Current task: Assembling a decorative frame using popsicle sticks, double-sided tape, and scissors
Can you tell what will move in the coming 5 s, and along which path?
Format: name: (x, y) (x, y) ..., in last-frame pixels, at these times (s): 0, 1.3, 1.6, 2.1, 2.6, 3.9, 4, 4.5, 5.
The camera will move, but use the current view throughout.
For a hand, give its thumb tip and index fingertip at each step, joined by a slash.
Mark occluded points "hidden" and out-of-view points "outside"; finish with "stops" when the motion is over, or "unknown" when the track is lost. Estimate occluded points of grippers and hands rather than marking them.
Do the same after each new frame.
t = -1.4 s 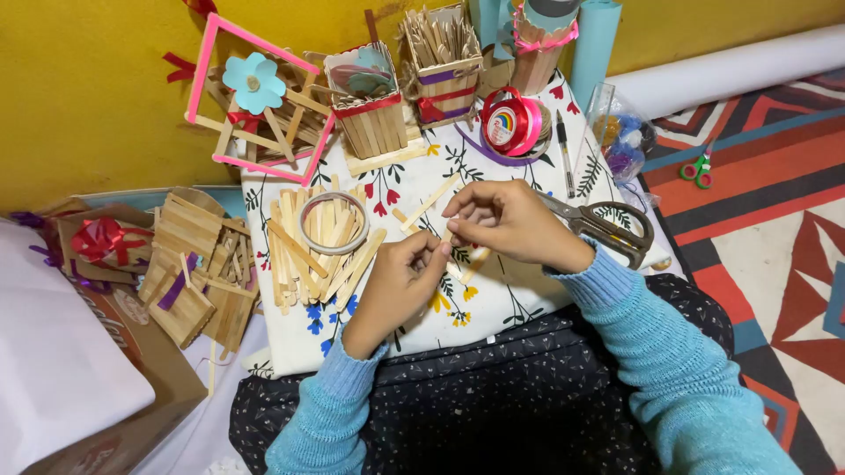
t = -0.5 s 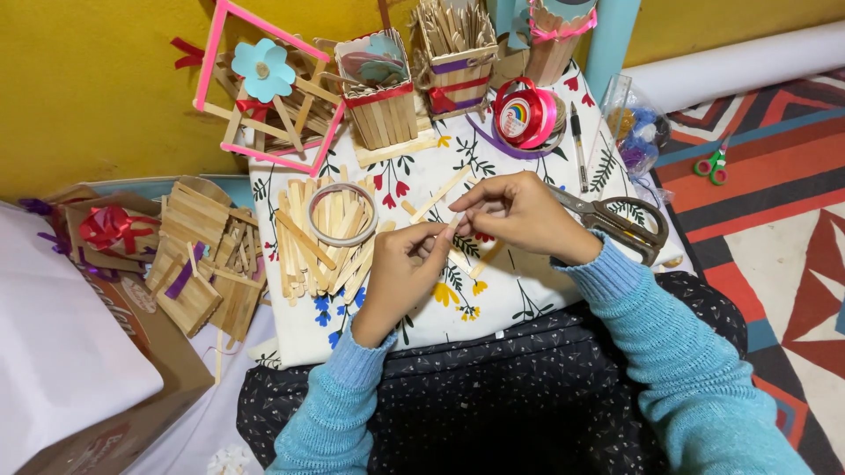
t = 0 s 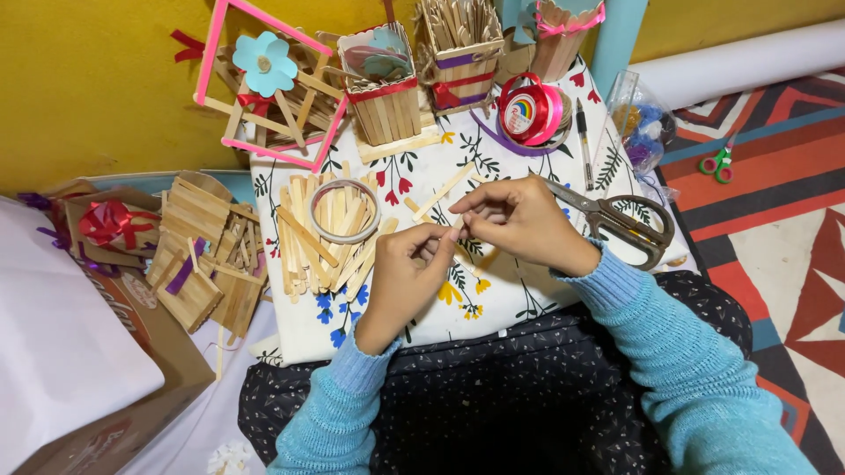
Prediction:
taped popsicle stick: (457, 224) (444, 230) (446, 227) (441, 225) (444, 225) (446, 224) (443, 221) (453, 232) (532, 199)
left hand: (452, 234)/(459, 240) (443, 232)/(452, 241) (445, 230)/(454, 240) (440, 229)/(447, 239) (445, 232)/(453, 238) (446, 230)/(452, 234) (443, 224)/(449, 225) (452, 220)/(457, 223) (435, 231)/(428, 212)
right hand: (474, 222)/(463, 211) (451, 218)/(456, 213) (451, 211)/(456, 211) (448, 215)/(456, 210) (450, 214)/(454, 211) (499, 175)/(503, 171) (539, 171)/(541, 171) (468, 241)/(458, 243) (529, 222)/(536, 205)

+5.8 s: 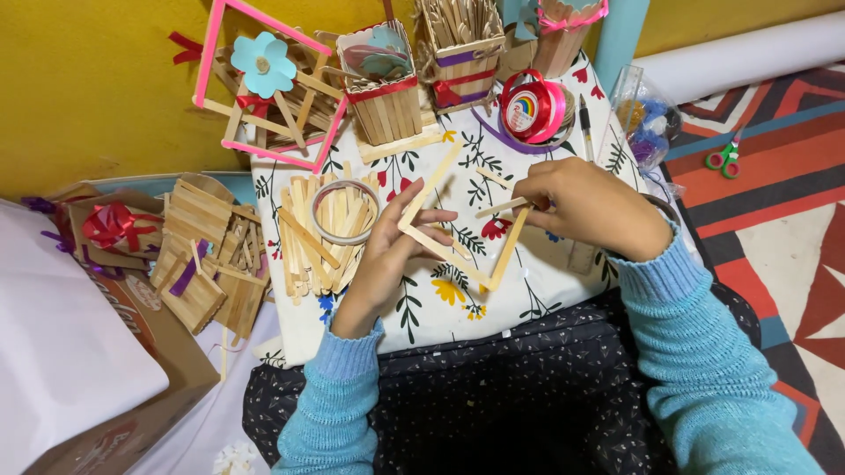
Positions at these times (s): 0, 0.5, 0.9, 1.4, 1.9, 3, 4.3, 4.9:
square popsicle-stick frame: (469, 218) (462, 255) (471, 234) (470, 243) (469, 241) (469, 239) (472, 241) (487, 205)
taped popsicle stick: (508, 205) (493, 223) (502, 168) (459, 202) (458, 202) (460, 202) (461, 207) (460, 171)
left hand: (419, 235)/(426, 184) (418, 216)/(435, 212) (430, 224)/(436, 202) (428, 216)/(441, 211) (429, 216)/(436, 209) (428, 216)/(438, 213) (432, 217)/(434, 203) (422, 216)/(420, 212)
right hand: (529, 218)/(538, 212) (519, 229)/(507, 222) (506, 189)/(485, 160) (466, 198)/(469, 199) (469, 195)/(472, 197) (469, 194)/(472, 201) (468, 200)/(472, 201) (512, 160)/(497, 150)

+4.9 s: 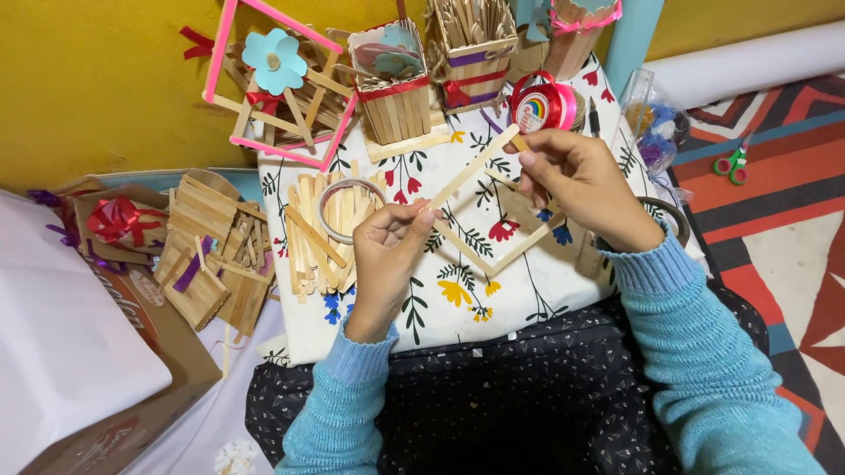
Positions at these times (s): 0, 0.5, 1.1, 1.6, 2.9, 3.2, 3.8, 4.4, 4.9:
square popsicle-stick frame: (499, 202) (486, 218) (472, 250) (472, 252) (470, 244) (470, 243) (465, 252) (465, 252) (461, 233)
taped popsicle stick: (473, 168) (473, 209) (454, 243) hidden hidden hidden hidden hidden hidden
left hand: (433, 212)/(430, 208) (444, 225)/(449, 225) (483, 254)/(467, 218) (479, 239)/(471, 220) (470, 235)/(472, 215) (466, 239)/(426, 181) (463, 246)/(456, 246) (464, 245)/(457, 248) (460, 229)/(455, 228)
right hand: (526, 157)/(510, 147) (515, 202)/(496, 197) (509, 230)/(492, 226) (497, 224)/(481, 217) (489, 222)/(482, 219) (482, 229)/(471, 226) (476, 245)/(461, 244) (476, 243)/(462, 242) (481, 225)/(461, 215)

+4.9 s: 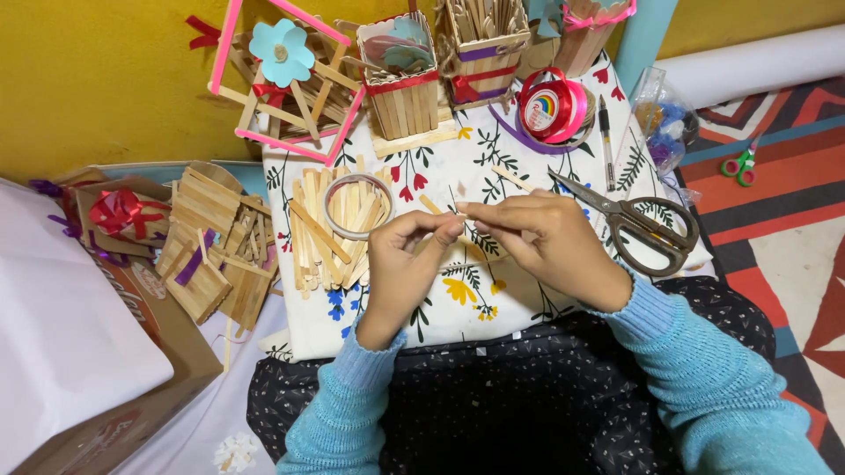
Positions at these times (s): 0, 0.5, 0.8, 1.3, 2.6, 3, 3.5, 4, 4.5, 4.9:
square popsicle-stick frame: (465, 231) (470, 210) (483, 228) (475, 224) (485, 217) (485, 217) (483, 212) (482, 193) (458, 156) (466, 152)
taped popsicle stick: hidden (454, 162) (458, 180) (457, 180) (469, 171) (474, 176) (470, 169) (476, 142) (446, 105) (456, 102)
left hand: (464, 227)/(459, 225) (394, 193)/(402, 196) (406, 193)/(422, 193) (403, 197)/(410, 191) (411, 201)/(416, 176) (421, 199)/(422, 169) (418, 199)/(415, 165) (450, 221)/(455, 225) (426, 206)/(431, 209) (436, 215)/(432, 214)
right hand: (485, 223)/(465, 213) (520, 169)/(507, 151) (520, 179)/(506, 139) (514, 182)/(500, 150) (532, 139)/(513, 159) (527, 142)/(516, 157) (533, 132)/(512, 150) (541, 124)/(524, 116) (515, 198)/(509, 185) (519, 179)/(516, 182)

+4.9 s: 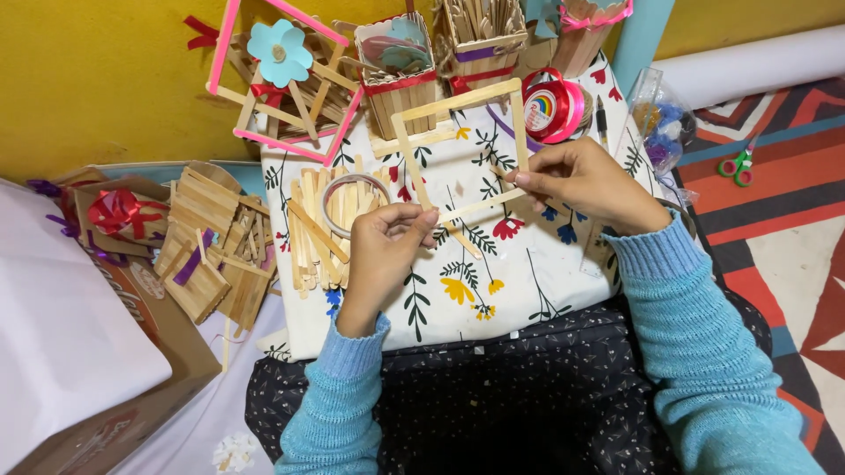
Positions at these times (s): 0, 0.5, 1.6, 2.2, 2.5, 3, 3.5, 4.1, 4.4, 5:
square popsicle-stick frame: (466, 152) (526, 104) (458, 219) stops
taped popsicle stick: (457, 102) (525, 52) (437, 184) stops
taped popsicle stick: (452, 228) (455, 232) (417, 202) (433, 200) (425, 216) (422, 240) (416, 231) (420, 229) (408, 227) (391, 213)
left hand: (436, 214)/(432, 213) (439, 234)/(464, 202) (382, 193)/(377, 190) (402, 198)/(389, 187) (457, 222)/(458, 215) (463, 227)/(460, 241) (455, 224)/(455, 231) (453, 224)/(453, 228) (445, 220)/(447, 224) (430, 215)/(433, 213)
right hand: (519, 178)/(517, 182) (575, 144)/(570, 145) (508, 221)/(511, 218) (481, 220)/(475, 210) (482, 214)/(467, 197) (478, 222)/(473, 208) (479, 225)/(473, 210) (475, 221)/(466, 211) (462, 222)/(459, 217) (496, 183)/(500, 183)

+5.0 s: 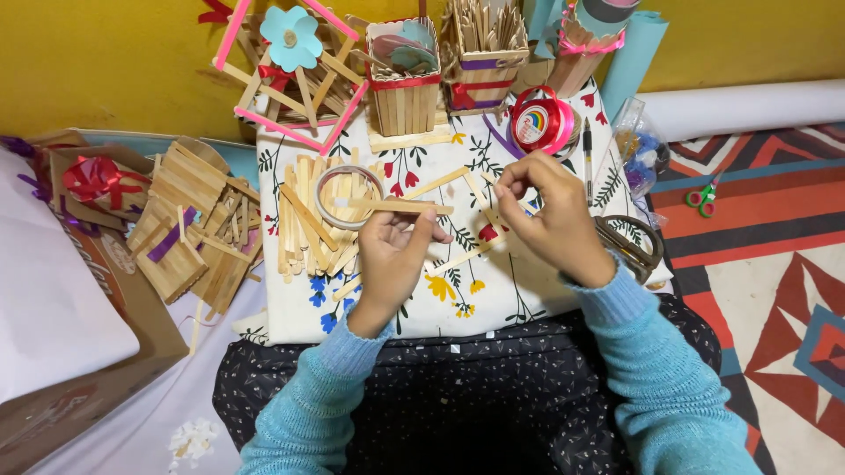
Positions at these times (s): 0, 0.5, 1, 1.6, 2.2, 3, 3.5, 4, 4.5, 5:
taped popsicle stick: (393, 206) (479, 220) (460, 220) (463, 225) (465, 224) (461, 225) (464, 222) (462, 224) (432, 212) (494, 173)
left hand: (430, 211)/(433, 210) (460, 254)/(473, 254) (457, 227)/(458, 218) (462, 232)/(461, 238) (465, 233)/(462, 241) (462, 229)/(462, 232) (466, 231)/(464, 231) (466, 231)/(466, 234) (439, 211)/(439, 217) (442, 213)/(426, 175)
right hand: (496, 186)/(501, 187) (505, 190)/(494, 173) (471, 216)/(463, 188) (477, 218)/(469, 203) (477, 218)/(468, 204) (470, 204)/(472, 209) (477, 211)/(483, 208) (469, 207)/(479, 210) (528, 184)/(521, 160) (504, 186)/(503, 183)

